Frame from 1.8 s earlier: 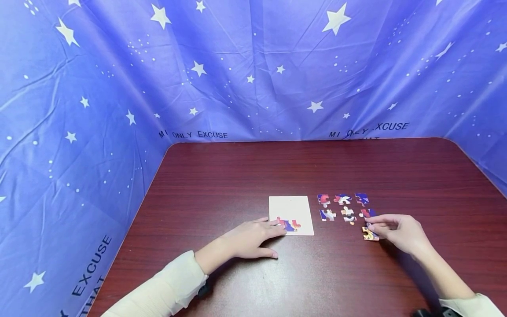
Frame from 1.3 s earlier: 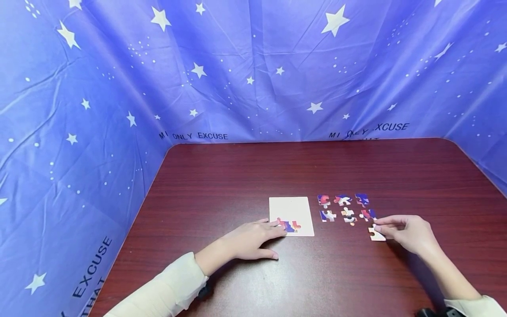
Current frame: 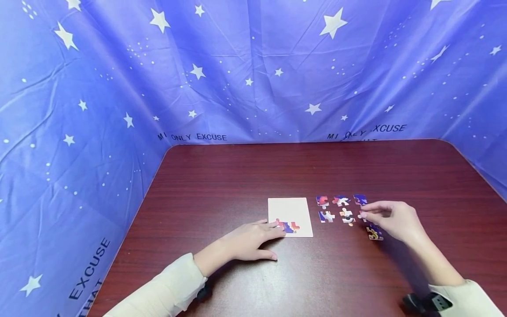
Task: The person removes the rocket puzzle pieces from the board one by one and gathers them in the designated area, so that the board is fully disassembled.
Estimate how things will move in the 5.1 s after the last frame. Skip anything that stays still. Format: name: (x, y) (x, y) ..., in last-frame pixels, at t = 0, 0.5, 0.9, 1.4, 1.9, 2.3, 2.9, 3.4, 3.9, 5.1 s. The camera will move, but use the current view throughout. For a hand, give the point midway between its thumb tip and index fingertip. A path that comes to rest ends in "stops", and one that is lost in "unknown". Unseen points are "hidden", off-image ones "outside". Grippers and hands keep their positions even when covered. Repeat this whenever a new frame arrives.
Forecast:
purple and red edge puzzle piece: (290, 228) (290, 228) (290, 228) (290, 228) (291, 227) (290, 227) (291, 228) (293, 227) (313, 220) (352, 233)
right hand: (367, 213) (311, 216) (296, 224) (297, 225) (295, 225) (295, 224) (296, 225) (297, 222) (318, 218) (358, 231)

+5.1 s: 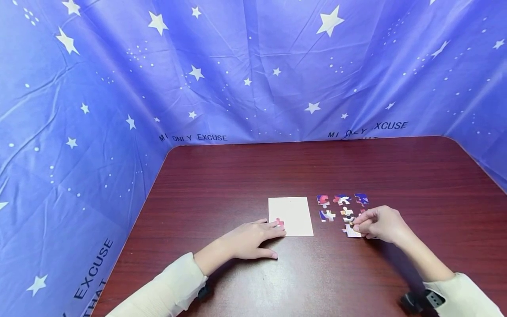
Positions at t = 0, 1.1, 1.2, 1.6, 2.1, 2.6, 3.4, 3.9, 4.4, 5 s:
left hand: (286, 246) (287, 246) (286, 246) (286, 245) (285, 244) (278, 228) (282, 218) (282, 220) unknown
right hand: (358, 229) (362, 231) (362, 230) (357, 227) (330, 220) (301, 225) (287, 225) (283, 226) (283, 226) (284, 222)

